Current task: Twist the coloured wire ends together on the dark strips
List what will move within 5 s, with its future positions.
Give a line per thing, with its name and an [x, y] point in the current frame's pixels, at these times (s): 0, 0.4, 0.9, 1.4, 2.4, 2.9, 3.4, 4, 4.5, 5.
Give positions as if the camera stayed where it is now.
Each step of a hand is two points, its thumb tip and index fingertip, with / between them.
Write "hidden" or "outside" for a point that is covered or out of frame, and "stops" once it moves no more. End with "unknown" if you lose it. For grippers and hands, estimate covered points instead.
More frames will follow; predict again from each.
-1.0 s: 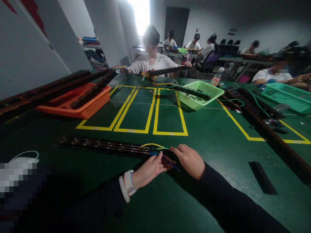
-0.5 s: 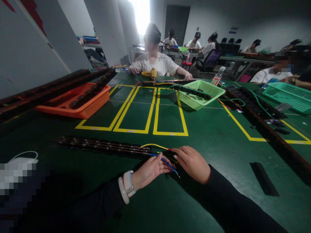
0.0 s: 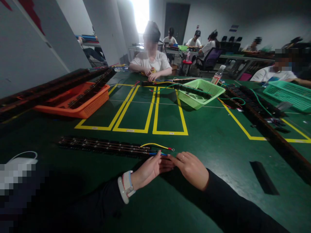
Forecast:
left hand: [161, 152]/[170, 159] [164, 156]/[169, 169] [165, 157]/[170, 168] [160, 151]/[170, 158] [160, 151]/[168, 152] [160, 152]/[168, 152] [159, 150]/[165, 154] [161, 153]/[164, 156] [161, 152]/[166, 155] [162, 151]/[168, 154]
right hand: [175, 163]/[168, 157] [172, 164]/[169, 166] [160, 155]/[158, 148] [161, 154]/[162, 155] [173, 167]/[169, 164] [171, 164]/[169, 160] [173, 159]/[169, 156] [171, 150]/[165, 149] [172, 163]/[175, 161] [175, 162]/[175, 164]

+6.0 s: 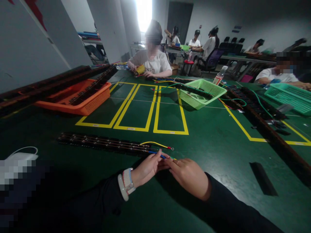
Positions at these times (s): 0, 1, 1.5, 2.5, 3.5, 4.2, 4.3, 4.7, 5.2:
left hand: [162, 150]/[168, 157] [168, 159]/[169, 174] [165, 154]/[172, 170] [157, 148]/[167, 145] [158, 147]/[169, 150] [160, 150]/[166, 151] [160, 150]/[167, 150] [160, 150]/[169, 152] [161, 149]/[170, 153]
right hand: [171, 170]/[167, 162] [164, 153]/[162, 141] [160, 153]/[158, 154] [163, 153]/[167, 156] [162, 159]/[164, 162] [165, 158]/[162, 153] [166, 160]/[161, 152] [174, 160]/[164, 153] [175, 166]/[169, 163]

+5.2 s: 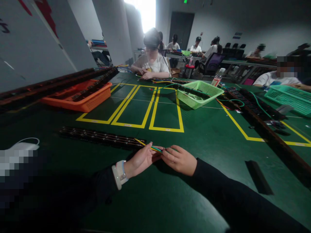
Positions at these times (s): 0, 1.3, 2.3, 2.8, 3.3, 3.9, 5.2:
dark strip with coloured wires: [109, 138] [103, 145] [102, 147] [102, 146] [101, 148] [98, 147] [95, 160]
left hand: [154, 143]/[163, 147] [156, 145]/[160, 152] [156, 146]/[160, 152] [157, 146]/[159, 153] [160, 152]/[165, 166] [169, 175]/[164, 184] outside
right hand: [167, 160]/[161, 157] [166, 143]/[164, 140] [171, 147]/[169, 147] [162, 161]/[167, 154] [172, 156]/[167, 157] [164, 154]/[162, 155] [191, 105]/[190, 106]

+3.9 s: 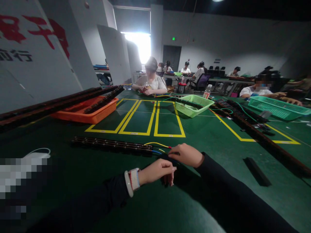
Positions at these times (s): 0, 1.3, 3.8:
dark strip with coloured wires: [119, 146] [118, 155] [190, 109]
left hand: [179, 170]/[175, 180] outside [157, 156]/[155, 162]
right hand: [171, 155]/[169, 157] [189, 113]/[188, 113] [191, 111]/[192, 114]

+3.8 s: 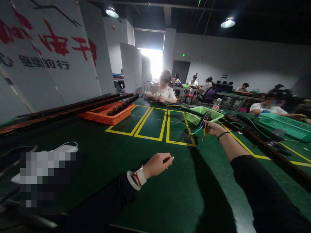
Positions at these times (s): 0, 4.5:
right hand: [203, 122]/[204, 124] [158, 168]/[165, 179]

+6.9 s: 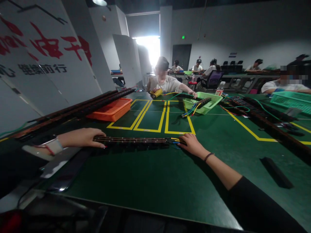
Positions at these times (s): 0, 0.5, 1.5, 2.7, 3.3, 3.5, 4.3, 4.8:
dark strip with coloured wires: [136, 141] [143, 138] [138, 137] [134, 137] stops
left hand: [105, 146]/[106, 137] [122, 136]/[123, 129] [182, 151]/[183, 157] [176, 145]/[178, 147] stops
right hand: [179, 144]/[179, 139] [176, 146]/[179, 146] [177, 147]/[180, 149] [177, 149]/[182, 150] [180, 150]/[185, 151] [182, 143]/[184, 146] [178, 147]/[184, 149] [184, 153]/[183, 152]

